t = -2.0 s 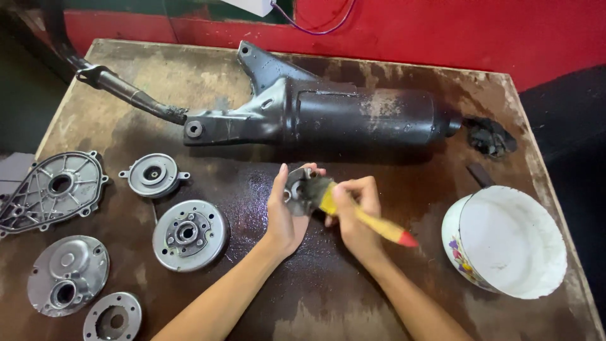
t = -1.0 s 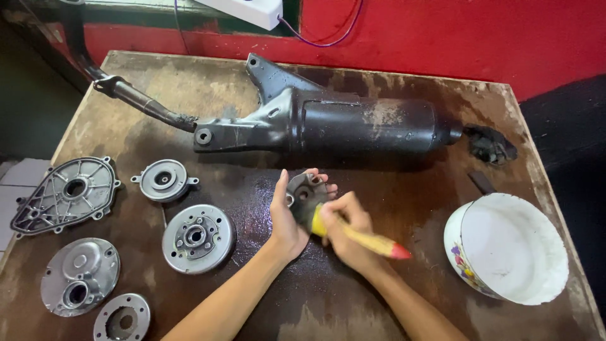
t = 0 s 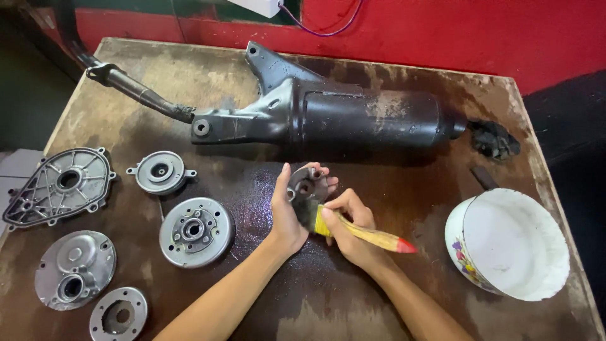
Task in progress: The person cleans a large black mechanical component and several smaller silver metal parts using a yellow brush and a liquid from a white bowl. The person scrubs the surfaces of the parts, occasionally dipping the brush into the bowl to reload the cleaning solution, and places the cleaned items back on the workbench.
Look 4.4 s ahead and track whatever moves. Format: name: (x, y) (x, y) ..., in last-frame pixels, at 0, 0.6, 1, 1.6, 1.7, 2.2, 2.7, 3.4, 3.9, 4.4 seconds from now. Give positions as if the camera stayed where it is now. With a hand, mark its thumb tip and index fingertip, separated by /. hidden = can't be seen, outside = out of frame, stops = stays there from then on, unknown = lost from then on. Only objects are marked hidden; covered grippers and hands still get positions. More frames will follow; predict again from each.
yellow brush with red tip: (356, 231) (361, 221) (354, 228) (355, 226) (368, 211) (364, 214) (359, 216) (359, 220) (360, 220) (356, 229)

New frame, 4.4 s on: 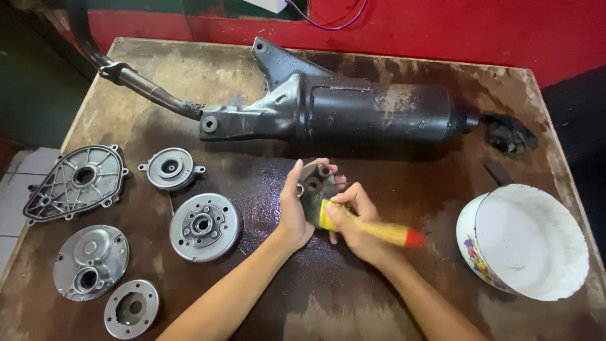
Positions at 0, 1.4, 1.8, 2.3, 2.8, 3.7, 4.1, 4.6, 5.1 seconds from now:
yellow brush with red tip: (363, 225) (371, 213) (373, 213) (379, 206) (372, 213) (373, 206) (363, 229) (370, 227) (378, 215)
small three-lobed metal plate: (315, 186) (315, 185) (315, 183) (314, 187) (311, 185) (309, 186) (313, 187) (308, 180) (322, 174)
left hand: (299, 163)/(329, 163) (300, 163)/(327, 165) (298, 162)/(326, 161) (299, 163)/(327, 164) (295, 162)/(324, 165) (291, 161)/(320, 163) (300, 164)/(327, 166) (292, 158)/(314, 153) (302, 157)/(313, 166)
right hand: (332, 206)/(341, 198) (341, 192)/(346, 189) (349, 189)/(355, 187) (350, 190)/(354, 189) (341, 194)/(345, 192) (344, 190)/(348, 190) (338, 201)/(343, 201) (346, 204)/(351, 201) (357, 193)/(365, 188)

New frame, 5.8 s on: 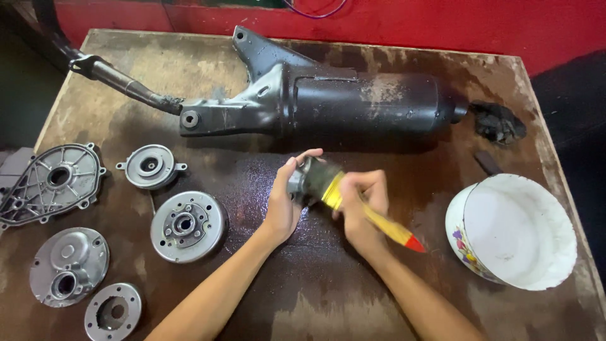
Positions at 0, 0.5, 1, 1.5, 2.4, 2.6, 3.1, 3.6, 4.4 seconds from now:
small three-lobed metal plate: (305, 180) (310, 184) (309, 185) (307, 187) (297, 182) (291, 181) (294, 182) stops
left hand: (292, 162)/(321, 157) (300, 167)/(326, 155) (297, 165)/(322, 152) (300, 165)/(328, 154) (274, 160)/(305, 158) (270, 159)/(301, 157) (273, 159)/(306, 158) (274, 158)/(307, 153) (281, 160)/(313, 156)

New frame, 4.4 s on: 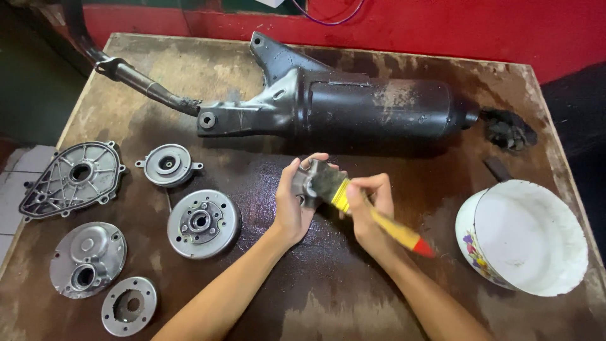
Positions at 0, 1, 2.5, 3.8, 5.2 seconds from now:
yellow brush with red tip: (371, 210) (372, 211) (376, 203) (367, 214) (399, 204)
left hand: (293, 160)/(325, 157) (298, 160)/(329, 158) (306, 161)/(337, 162) (295, 158)/(326, 156) (290, 153)/(323, 152)
right hand: (346, 197)/(353, 192) (350, 192)/(354, 190) (357, 184)/(360, 181) (345, 191)/(348, 186) (361, 190)/(362, 188)

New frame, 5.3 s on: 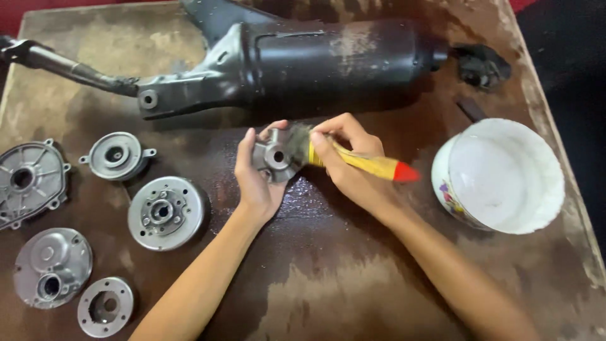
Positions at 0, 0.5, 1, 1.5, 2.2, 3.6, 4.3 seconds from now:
yellow brush with red tip: (350, 160) (355, 164) (348, 172) (350, 167) (335, 184) (342, 179) (344, 181)
left hand: (249, 131)/(284, 124) (249, 129)/(283, 123) (249, 128)/(282, 124) (246, 128)/(279, 123) (254, 127)/(288, 127) (266, 129)/(302, 127) (249, 128)/(291, 122)
right hand: (316, 137)/(318, 137) (328, 144)/(333, 142) (320, 151)/(328, 146) (321, 148)/(327, 144) (305, 167)/(311, 164) (321, 161)/(327, 155) (318, 160)/(326, 155)

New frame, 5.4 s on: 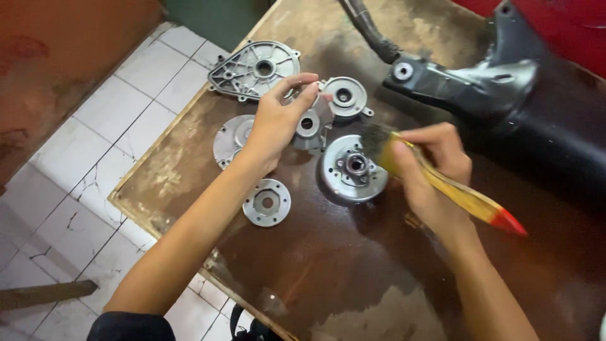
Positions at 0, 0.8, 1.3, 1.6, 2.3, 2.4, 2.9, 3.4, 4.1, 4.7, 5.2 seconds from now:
yellow brush with red tip: (437, 180) (369, 169) (336, 231) (384, 274) outside outside (598, 262) (561, 256) (544, 267) (566, 260) (551, 252)
small three-lobed metal plate: (309, 123) (303, 140) (307, 151) stops
small metal ring disc with bolt holes: (266, 203) (266, 203) (276, 210) (296, 227) (533, 223) (526, 219) (501, 210) (497, 199) (494, 195) stops
left hand: (315, 88)/(319, 82) (308, 161)/(310, 138) (289, 228)/(291, 186) (305, 251)/(314, 188) (533, 190)/(572, 191) (525, 183)/(559, 186) (497, 179)/(533, 174) (488, 169)/(527, 166) (485, 167)/(520, 161) stops
right hand: (402, 142)/(410, 137) (337, 145)/(344, 141) (306, 211)/(310, 206) (339, 240)/(343, 233) outside outside (581, 214)/(584, 215) (546, 213)/(549, 214) (534, 225)/(536, 229) (554, 221)/(557, 225) (540, 215)/(543, 218)

